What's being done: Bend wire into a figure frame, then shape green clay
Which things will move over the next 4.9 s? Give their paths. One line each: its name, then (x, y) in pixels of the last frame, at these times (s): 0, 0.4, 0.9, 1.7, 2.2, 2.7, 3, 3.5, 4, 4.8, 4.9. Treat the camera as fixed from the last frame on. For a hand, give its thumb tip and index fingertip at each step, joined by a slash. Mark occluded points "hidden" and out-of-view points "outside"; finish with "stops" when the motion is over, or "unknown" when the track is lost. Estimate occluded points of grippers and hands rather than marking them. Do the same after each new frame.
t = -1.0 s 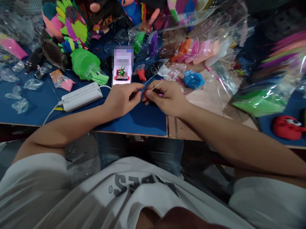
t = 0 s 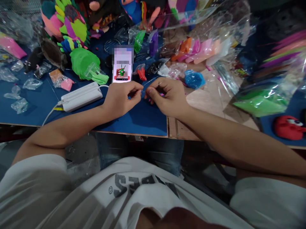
thin silver wire with a bent loop: (144, 91) (144, 89) (146, 91) (146, 96) (147, 90) (147, 92) (146, 94) (146, 96) (146, 99) (147, 95) (147, 96)
left hand: (140, 92)/(142, 91) (138, 92)/(142, 91) (147, 90)/(145, 94) (144, 98)/(141, 100) (147, 90)/(143, 84) (148, 89)/(144, 91) (147, 85)/(142, 91) (154, 92)/(144, 93) (155, 94)/(143, 97) (157, 89)/(141, 97) (157, 92)/(141, 97)
right hand: (144, 89)/(147, 97) (140, 91)/(147, 98) (144, 89)/(147, 96) (141, 95)/(151, 100) (143, 91)/(148, 97) (139, 98)/(144, 102) (143, 93)/(146, 96) (144, 93)/(147, 93) (149, 97)/(149, 94) (143, 103)/(148, 102) (146, 101)/(147, 102)

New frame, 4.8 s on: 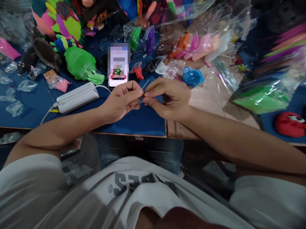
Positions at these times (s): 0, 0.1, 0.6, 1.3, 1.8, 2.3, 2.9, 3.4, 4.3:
thin silver wire with a bent loop: (143, 95) (143, 96) (143, 93) (144, 89) (146, 101) (149, 109) (148, 111) (148, 95) (146, 95)
left hand: (152, 89)/(137, 97) (152, 92)/(137, 97) (151, 87)/(136, 94) (147, 95)/(141, 95) (152, 104)/(141, 102) (145, 115)/(136, 111) (142, 111)/(137, 112) (142, 100)/(137, 108) (148, 82)/(139, 100)
right hand: (139, 103)/(145, 102) (143, 101)/(144, 103) (144, 98)/(146, 101) (146, 89)/(147, 94) (150, 105)/(150, 103) (156, 124)/(148, 109) (146, 134)/(143, 124) (145, 92)/(154, 101) (144, 99)/(149, 96)

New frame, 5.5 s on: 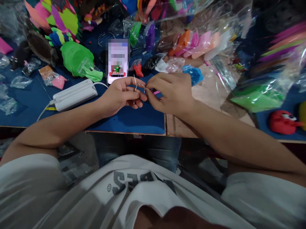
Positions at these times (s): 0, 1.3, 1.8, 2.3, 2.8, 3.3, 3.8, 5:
thin silver wire with a bent loop: (140, 87) (143, 96) (142, 87) (144, 83) (140, 83) (139, 91) (139, 93) (140, 83)
left hand: (147, 93)/(144, 88) (144, 104)/(138, 105) (151, 86)/(136, 94) (147, 83)/(141, 88) (144, 87)/(140, 93) (147, 89)/(139, 93) (141, 89)/(136, 93) (145, 79)/(135, 86)
right hand: (143, 92)/(147, 94) (141, 107)/(154, 108) (141, 94)/(143, 93) (145, 82)/(148, 86) (139, 89)/(137, 82) (142, 87)/(136, 87) (143, 87)/(138, 89) (140, 81)/(137, 78)

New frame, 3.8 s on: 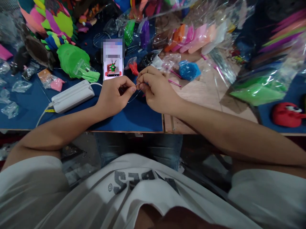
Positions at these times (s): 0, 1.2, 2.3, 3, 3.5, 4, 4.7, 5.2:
thin silver wire with a bent loop: (135, 92) (134, 82) (132, 71) (137, 89) (138, 97) (136, 96) (134, 97) (133, 98)
left hand: (137, 88)/(132, 92) (139, 78)/(131, 85) (135, 69)/(128, 79) (139, 76)/(133, 83) (145, 81)/(132, 91) (143, 85)/(133, 92) (138, 92)/(133, 92) (140, 92)/(133, 91)
right hand: (139, 85)/(134, 88) (135, 80)/(132, 78) (140, 70)/(137, 72) (135, 81)/(139, 87) (132, 93)/(139, 95) (130, 94)/(140, 92) (172, 99)/(169, 102) (253, 54)/(246, 43)

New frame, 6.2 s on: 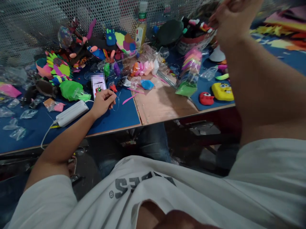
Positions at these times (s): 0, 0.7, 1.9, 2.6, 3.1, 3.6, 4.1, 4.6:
thin silver wire length: hidden (131, 89) (122, 97) stops
right hand: (216, 11)/(220, 9) (129, 93)/(132, 94) (121, 102)/(121, 104) (122, 102)/(122, 103) (120, 103)/(124, 103) (123, 99)/(124, 102) (124, 99)/(123, 102) (125, 101)/(125, 103)

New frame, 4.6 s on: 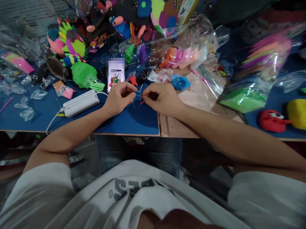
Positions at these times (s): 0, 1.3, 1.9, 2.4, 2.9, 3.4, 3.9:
thin silver wire with a bent loop: (137, 100) (135, 101) (133, 95) (133, 97) (132, 104) stops
thin silver wire length: (141, 93) (139, 97) (145, 110) (145, 110) (145, 113) (145, 112) (147, 110)
left hand: (135, 96)/(135, 93) (140, 98)/(129, 85) (142, 96)/(127, 87) (140, 98)/(125, 90) (137, 91)/(134, 88) (143, 101)/(138, 97) (143, 97)/(136, 101)
right hand: (144, 98)/(143, 101) (134, 98)/(142, 101) (133, 98)/(142, 104) (134, 96)/(143, 105) (136, 97)/(143, 104) (133, 101)/(143, 105) (134, 103)/(141, 107)

